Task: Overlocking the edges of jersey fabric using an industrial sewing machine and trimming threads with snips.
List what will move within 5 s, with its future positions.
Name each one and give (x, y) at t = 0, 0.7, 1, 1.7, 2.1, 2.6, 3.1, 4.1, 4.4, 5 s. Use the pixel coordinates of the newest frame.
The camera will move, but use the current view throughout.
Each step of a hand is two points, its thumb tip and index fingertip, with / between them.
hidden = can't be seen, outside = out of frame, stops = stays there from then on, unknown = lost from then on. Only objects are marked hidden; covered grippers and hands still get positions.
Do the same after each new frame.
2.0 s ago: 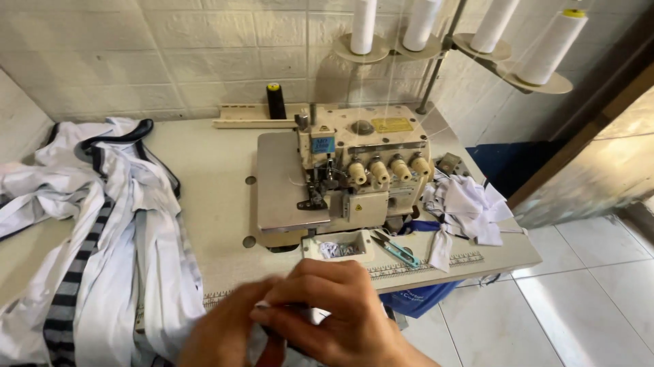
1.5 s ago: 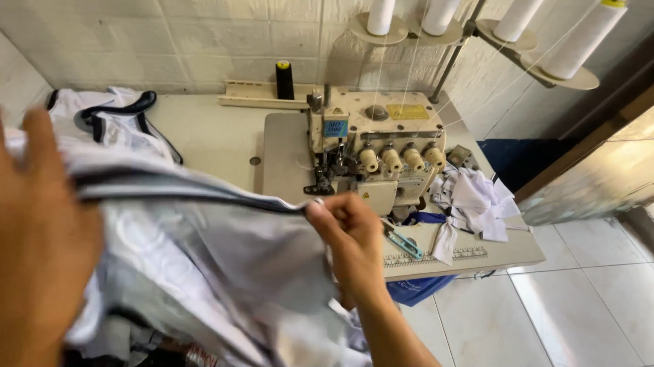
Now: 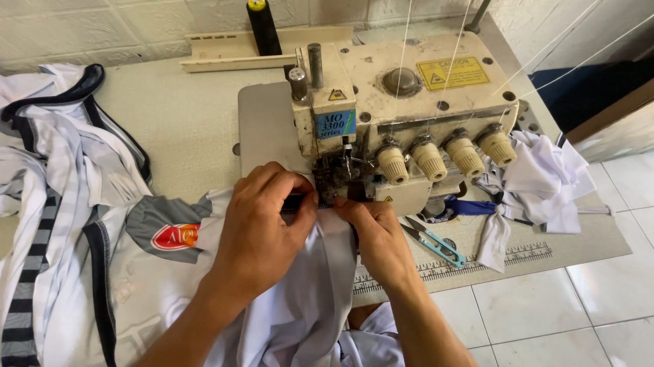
white jersey with dark trim and red badge: (255, 285) (265, 292) (202, 297) (231, 313) (216, 316) (207, 310) (216, 308) (224, 308) (222, 313) (216, 327)
light blue thread snips: (433, 242) (433, 242) (433, 242) (433, 242) (433, 242) (433, 242) (433, 242) (422, 241) (348, 232) (290, 217)
left hand: (315, 199)/(310, 195) (233, 300)/(210, 266) unknown
right hand: (336, 203)/(345, 238) (342, 303)/(379, 321) (312, 323)/(351, 347) (334, 330)/(361, 352) (342, 330)/(350, 348) (335, 304)/(341, 317) (326, 277)/(320, 276) (419, 266)/(409, 260) (298, 265)/(319, 228) (246, 232)/(256, 216)

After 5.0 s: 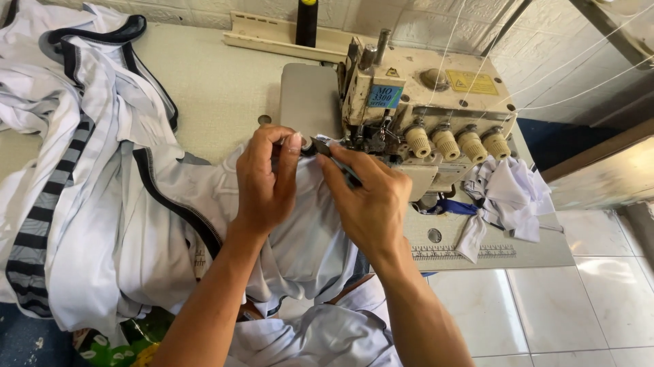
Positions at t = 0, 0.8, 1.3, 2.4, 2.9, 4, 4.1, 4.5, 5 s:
white jersey with dark trim and red badge: (276, 234) (295, 209) (264, 189) (272, 214) (271, 209) (254, 213) stops
light blue thread snips: (339, 165) (397, 216) (423, 239) stops
left hand: (290, 136)/(295, 142) (275, 244)/(265, 206) (226, 203)/(212, 179) (368, 189)/(353, 152) (369, 189)/(355, 153) (357, 177)/(353, 153) (355, 175)/(352, 149) (351, 167)/(350, 138) (348, 155)/(347, 125)
right hand: (319, 160)/(329, 148) (374, 237)/(380, 212) (337, 250)/(338, 257) (357, 287)/(361, 294) (360, 285)/(356, 288) (359, 278)/(352, 283) (358, 276)/(353, 279) (362, 266)/(355, 266) (364, 250)/(355, 250)

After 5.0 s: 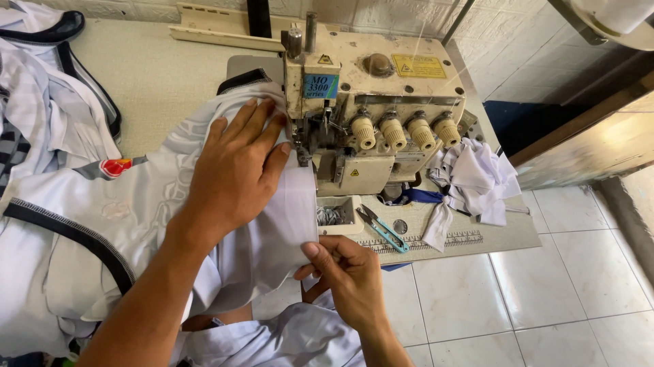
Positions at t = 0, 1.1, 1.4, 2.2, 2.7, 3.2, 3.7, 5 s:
white jersey with dark trim and red badge: (179, 214) (212, 231) (219, 233) (214, 232) (198, 255) (152, 364) outside (217, 251)
left hand: (284, 147)/(283, 115) (283, 108)/(283, 82) (285, 106)/(285, 80) (267, 105)/(270, 88) outside outside outside (41, 322)/(40, 323)
right hand: (309, 247)/(303, 247) (305, 222)/(301, 223) (300, 254)/(302, 270) (294, 348)/outside outside outside outside outside

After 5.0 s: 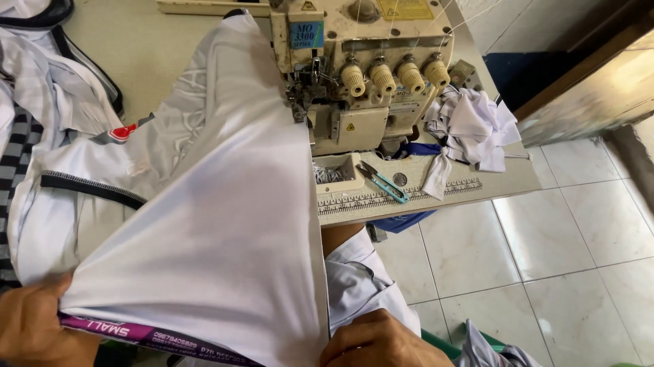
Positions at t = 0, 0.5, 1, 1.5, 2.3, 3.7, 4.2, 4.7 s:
white jersey with dark trim and red badge: (215, 209) (219, 196) (223, 184) (215, 172) (225, 172) (182, 160) (174, 153) (160, 140)
left hand: (67, 283)/(67, 284) (90, 258)/(73, 298) (90, 249)/(84, 199) (191, 214)/(171, 213) (138, 186)/(130, 188) (307, 212)/(280, 149) (279, 168)/(287, 161) (239, 149)/(282, 126)
right hand: outside (336, 347)/(326, 345) (312, 313)/(308, 309) (313, 306)/(312, 303) (318, 289)/(314, 284) (300, 204)/(298, 195) (304, 207)/(300, 205) (302, 171)/(298, 166)

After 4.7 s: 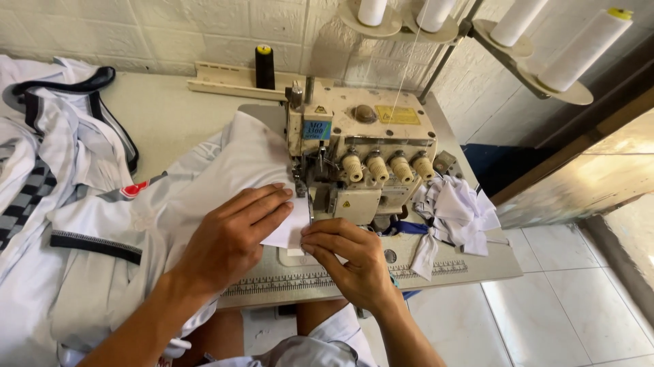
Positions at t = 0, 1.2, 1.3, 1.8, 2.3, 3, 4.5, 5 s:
white jersey with dark trim and red badge: (184, 209) (149, 234) (144, 238) (149, 275) (145, 285) (122, 317) outside (154, 282)
light blue thread snips: hidden (359, 259) (369, 265) (320, 208) (331, 230) (388, 249) stops
left hand: (249, 220)/(291, 203) (237, 186)/(247, 174) (231, 185)/(239, 182) (206, 174)/(186, 198) (178, 197)/(166, 221) outside/(272, 357) (209, 352)/(215, 347) (119, 205)/(120, 158)
right hand: (306, 246)/(303, 241) (339, 275)/(355, 252) (356, 281)/(367, 264) (304, 225)/(308, 202) (309, 244)/(316, 222) outside (214, 323)/(212, 319) (257, 231)/(267, 240)

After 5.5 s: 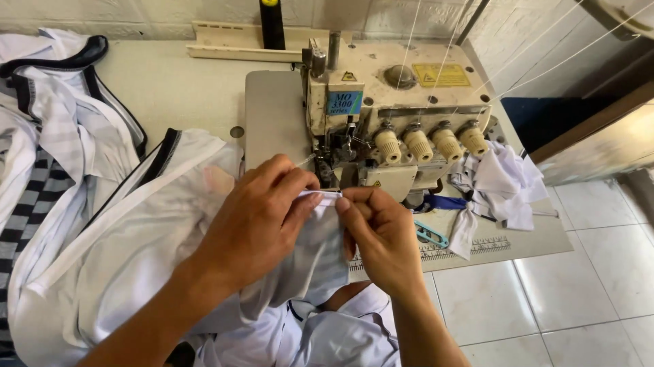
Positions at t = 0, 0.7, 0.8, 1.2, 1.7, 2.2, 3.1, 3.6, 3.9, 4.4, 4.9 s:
white jersey with dark trim and red badge: (194, 240) (193, 228) (194, 230) (181, 247) (195, 263) (191, 290) (192, 288) (194, 281) (220, 289) (203, 302) (181, 337)
light blue thread snips: (427, 233) (427, 233) (427, 233) (427, 233) (427, 233) (427, 233) (427, 233) (427, 233) (427, 233) (406, 217) (339, 191)
left hand: (318, 201)/(316, 191) (309, 176)/(305, 173) (307, 174)/(303, 172) (301, 184)/(294, 155) (84, 241)/(81, 224) (310, 230)/(308, 212) (316, 194)/(316, 166) (311, 164)/(310, 136) (304, 127)/(286, 118) (266, 162)/(266, 170) (275, 208)/(281, 188)
right hand: (342, 202)/(337, 204) (335, 180)/(346, 227) (335, 178)/(349, 221) (328, 221)/(344, 258) (297, 291)/(332, 305) (332, 310)/(333, 323) (331, 273)/(335, 281) (325, 238)/(326, 239) (320, 231)/(332, 243) (413, 242)/(416, 234) (306, 219)/(327, 195)

